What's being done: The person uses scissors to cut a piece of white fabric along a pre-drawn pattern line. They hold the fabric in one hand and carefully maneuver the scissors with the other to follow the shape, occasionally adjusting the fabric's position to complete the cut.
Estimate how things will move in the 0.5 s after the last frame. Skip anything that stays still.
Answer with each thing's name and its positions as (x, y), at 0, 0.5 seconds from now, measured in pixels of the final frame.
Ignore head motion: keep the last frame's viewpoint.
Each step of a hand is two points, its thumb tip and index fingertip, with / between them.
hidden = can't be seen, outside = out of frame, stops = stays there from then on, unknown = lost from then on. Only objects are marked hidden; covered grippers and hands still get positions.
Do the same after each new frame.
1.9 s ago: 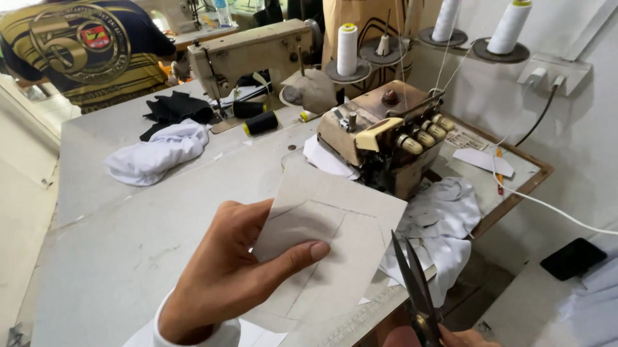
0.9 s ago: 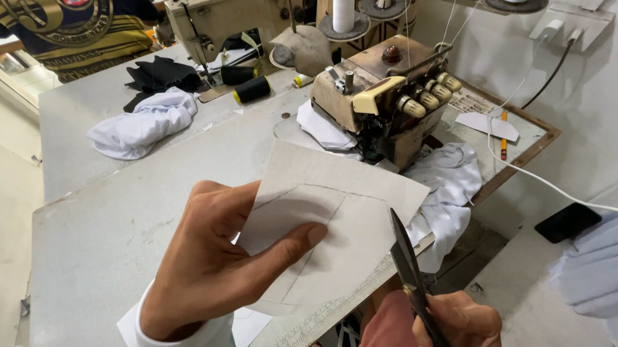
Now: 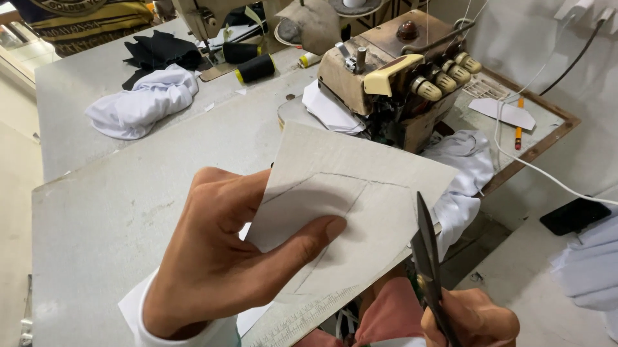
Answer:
right hand: (443, 289)/(440, 337) (447, 303)/(444, 327)

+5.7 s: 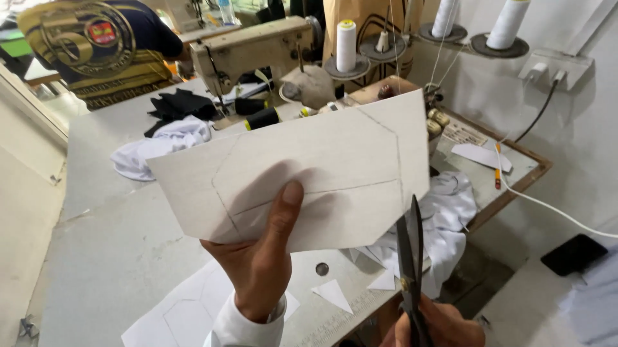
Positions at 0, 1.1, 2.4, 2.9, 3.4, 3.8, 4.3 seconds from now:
white fabric piece with drawn pattern: (304, 178) (328, 179) (331, 184) (327, 181) (333, 186) (337, 186) (338, 188)
black tailor's scissors: hidden (423, 279) (429, 292) (430, 294) (434, 291) stops
left hand: (296, 188)/(270, 171) (344, 209)/(303, 176) (347, 213)/(311, 193) (343, 215)/(301, 187) (352, 218)/(325, 209) (353, 218)/(321, 202) (356, 218)/(323, 204)

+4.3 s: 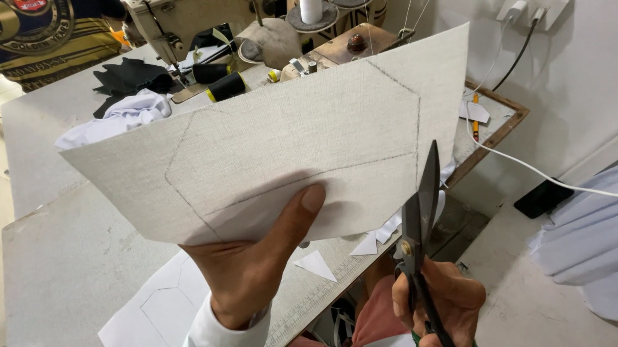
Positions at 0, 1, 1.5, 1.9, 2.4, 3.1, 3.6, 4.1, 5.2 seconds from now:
white fabric piece with drawn pattern: (294, 152) (294, 153) (293, 155) (295, 154) (300, 156) (306, 165) (301, 162) (311, 163) (332, 172)
black tailor's scissors: (411, 251) (410, 253) (409, 255) (409, 254) (412, 257) (410, 251) (413, 245) (413, 234) (421, 234)
left hand: (318, 186)/(278, 172) (321, 187)/(280, 176) (318, 186)/(277, 174) (317, 186)/(273, 167) (319, 189)/(275, 173) (322, 195)/(278, 171) (321, 194)/(274, 167) (326, 195)/(280, 170) (343, 200)/(304, 168)
right hand: (430, 338)/(421, 247) (418, 326)/(422, 253) (414, 323)/(420, 252) (418, 286)/(425, 293) (407, 320)/(423, 254) (416, 321)/(420, 252) (433, 315)/(421, 248) (429, 278)/(409, 249) (435, 259)/(424, 226)

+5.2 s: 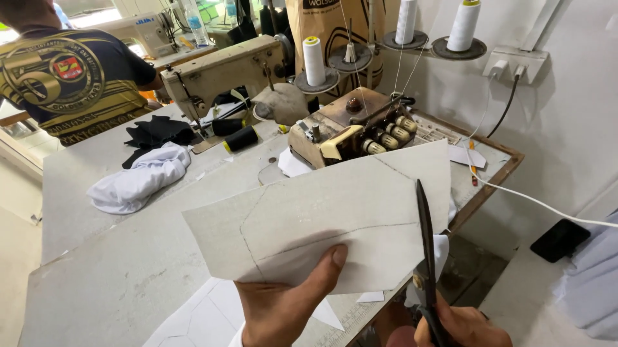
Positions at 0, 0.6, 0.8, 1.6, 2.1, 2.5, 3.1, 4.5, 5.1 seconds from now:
white fabric piece with drawn pattern: (331, 224) (337, 232) (340, 232) (98, 168) (144, 179) (255, 214) (158, 171) (100, 174) (121, 170)
black tailor's scissors: (424, 280) (433, 281) (433, 283) (335, 273) (299, 269) (295, 271) (295, 272) (290, 278) (294, 278)
left hand: (341, 250)/(307, 220) (349, 258)/(309, 227) (349, 259)/(316, 228) (107, 182)/(79, 161) (166, 228)/(162, 212) (220, 230)/(221, 221) (122, 188)/(109, 174) (94, 195)/(83, 186) (100, 190)/(77, 180)
right hand: (440, 307)/(426, 273) (438, 342)/(441, 276) (436, 334)/(437, 276) unknown

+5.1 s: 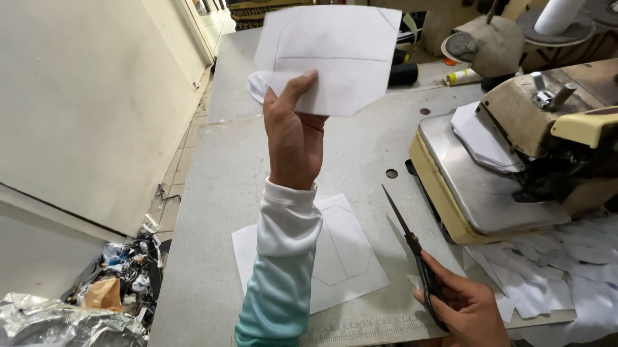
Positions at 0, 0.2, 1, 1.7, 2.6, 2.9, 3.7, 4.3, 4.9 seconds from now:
white fabric piece with drawn pattern: (330, 56) (336, 70) (346, 71) (331, 66) (380, 85) (416, 105) (478, 185) (505, 202) (506, 198)
black tailor's scissors: (413, 242) (413, 239) (411, 239) (413, 240) (411, 240) (407, 243) outside (573, 346) (574, 345)
left hand: (310, 70)/(286, 53) (326, 82)/(304, 65) (332, 86)/(304, 66) (318, 82)/(289, 65) (378, 96)/(370, 70) (410, 119)/(408, 76) (475, 196)/(482, 171) (500, 213)/(510, 185) (506, 216)/(517, 185)
right hand: (418, 294)/(425, 249) (417, 294)/(425, 250) (416, 293)/(423, 250) (418, 293)/(425, 249) (413, 294)/(423, 251) (413, 294)/(420, 249) outside outside outside/(592, 346)

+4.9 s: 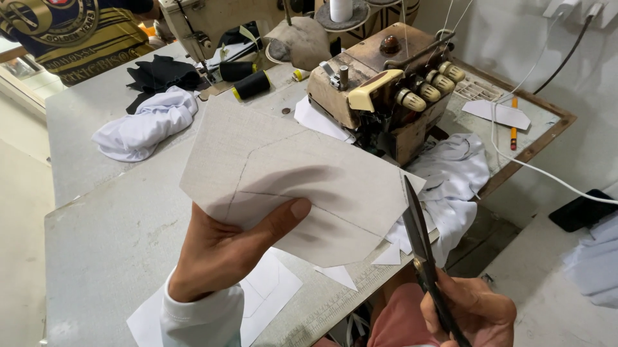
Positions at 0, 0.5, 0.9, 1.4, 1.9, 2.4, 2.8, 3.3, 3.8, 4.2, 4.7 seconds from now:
right hand: (426, 319)/(435, 262) (442, 339)/(440, 266) (427, 334)/(433, 266) (424, 334)/(430, 267) (426, 337)/(438, 270) (426, 337)/(439, 269) (441, 329)/(436, 273) (430, 333)/(439, 275) (428, 333)/(443, 278) (434, 346)/(442, 280) (430, 345)/(441, 276)

